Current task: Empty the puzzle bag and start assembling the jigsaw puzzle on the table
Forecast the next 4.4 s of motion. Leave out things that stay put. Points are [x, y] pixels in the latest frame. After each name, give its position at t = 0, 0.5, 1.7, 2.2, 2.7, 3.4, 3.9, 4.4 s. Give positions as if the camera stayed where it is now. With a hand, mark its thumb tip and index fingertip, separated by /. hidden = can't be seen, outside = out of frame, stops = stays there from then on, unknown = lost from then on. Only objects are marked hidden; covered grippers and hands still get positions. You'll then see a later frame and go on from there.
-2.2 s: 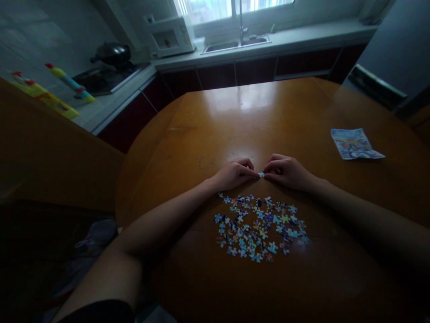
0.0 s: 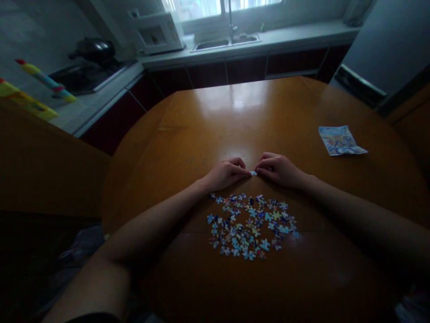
left hand: [249, 177]/[253, 177] [249, 177]/[253, 177] [237, 159]/[238, 152] [237, 159]/[239, 154] [236, 158]/[238, 153] [235, 157]/[237, 155] [236, 156]/[237, 157] [236, 157]/[238, 159]
right hand: [257, 171]/[256, 174] [257, 171]/[255, 173] [266, 158]/[263, 160] stops

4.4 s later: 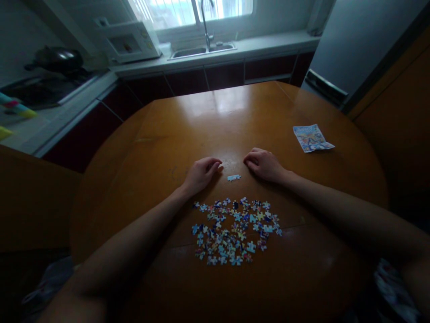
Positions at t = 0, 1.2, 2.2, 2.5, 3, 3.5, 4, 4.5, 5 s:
light blue puzzle piece: hidden hidden [251, 161] [241, 169] [236, 176] [240, 173] stops
left hand: [219, 163]/[221, 165] [221, 164]/[222, 170] [226, 173]/[229, 175] [233, 178]/[233, 169] [234, 180]/[235, 174] [233, 179]/[236, 177] [234, 185]/[241, 181] [234, 184]/[241, 181] [235, 188]/[244, 180]
right hand: [247, 162]/[245, 164] [249, 244]/[248, 248] [249, 161]/[248, 159] [240, 171]/[241, 168] [238, 179]/[236, 176] [244, 175]/[243, 178] [245, 177]/[244, 182] [245, 178]/[242, 182] [250, 174]/[243, 180]

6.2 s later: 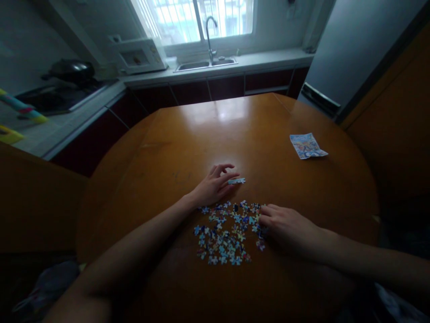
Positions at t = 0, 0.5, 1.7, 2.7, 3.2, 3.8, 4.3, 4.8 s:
light blue puzzle piece: hidden [256, 221] [238, 182] [247, 174] [246, 180] [245, 180] [246, 179] [249, 179]
left hand: [233, 187]/[239, 176] [233, 187]/[239, 180] [238, 185]/[239, 181] [237, 185]/[241, 180] [238, 192]/[245, 185] [239, 191]/[245, 185] [239, 194]/[248, 181] [239, 191]/[247, 181]
right hand: [269, 231]/[262, 231] [268, 233]/[256, 232] [240, 183]/[240, 183] [250, 176]/[248, 180] [249, 181]/[246, 185] [249, 180]/[246, 185] [253, 179]/[246, 184] [257, 175]/[252, 181]

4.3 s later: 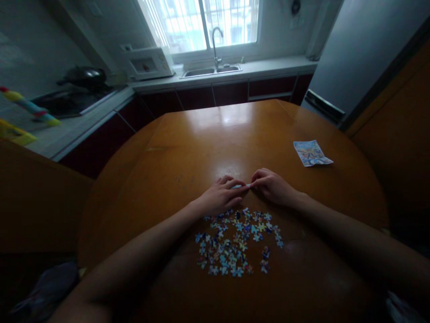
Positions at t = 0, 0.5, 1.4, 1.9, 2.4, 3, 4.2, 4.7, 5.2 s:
left hand: [242, 201]/[251, 188] [242, 198]/[250, 188] [242, 198]/[252, 186] [241, 195]/[251, 189] [233, 182]/[238, 176] [228, 180]/[233, 178] [230, 180]/[233, 181] stops
right hand: [256, 186]/[249, 190] [261, 182]/[255, 187] [256, 187]/[248, 189] [256, 186]/[253, 192] [263, 177]/[256, 178] [262, 179]/[257, 181] stops

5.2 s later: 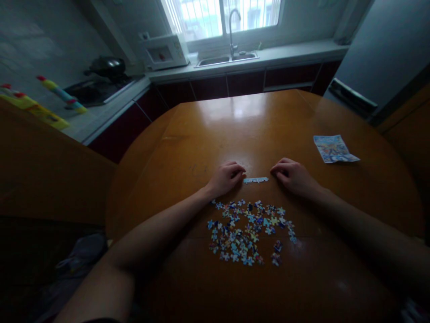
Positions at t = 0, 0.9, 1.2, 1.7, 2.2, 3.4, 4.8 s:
left hand: [244, 173]/[246, 174] [244, 179]/[257, 183] [245, 180]/[258, 183] [244, 178]/[256, 178] [251, 201]/[257, 202] [228, 164]/[221, 168] [231, 166]/[222, 170]
right hand: [275, 173]/[271, 175] [268, 180]/[259, 182] [268, 181]/[259, 183] [269, 179]/[259, 178] [270, 179]/[261, 179] [265, 209]/[269, 214] [267, 224]/[268, 230]

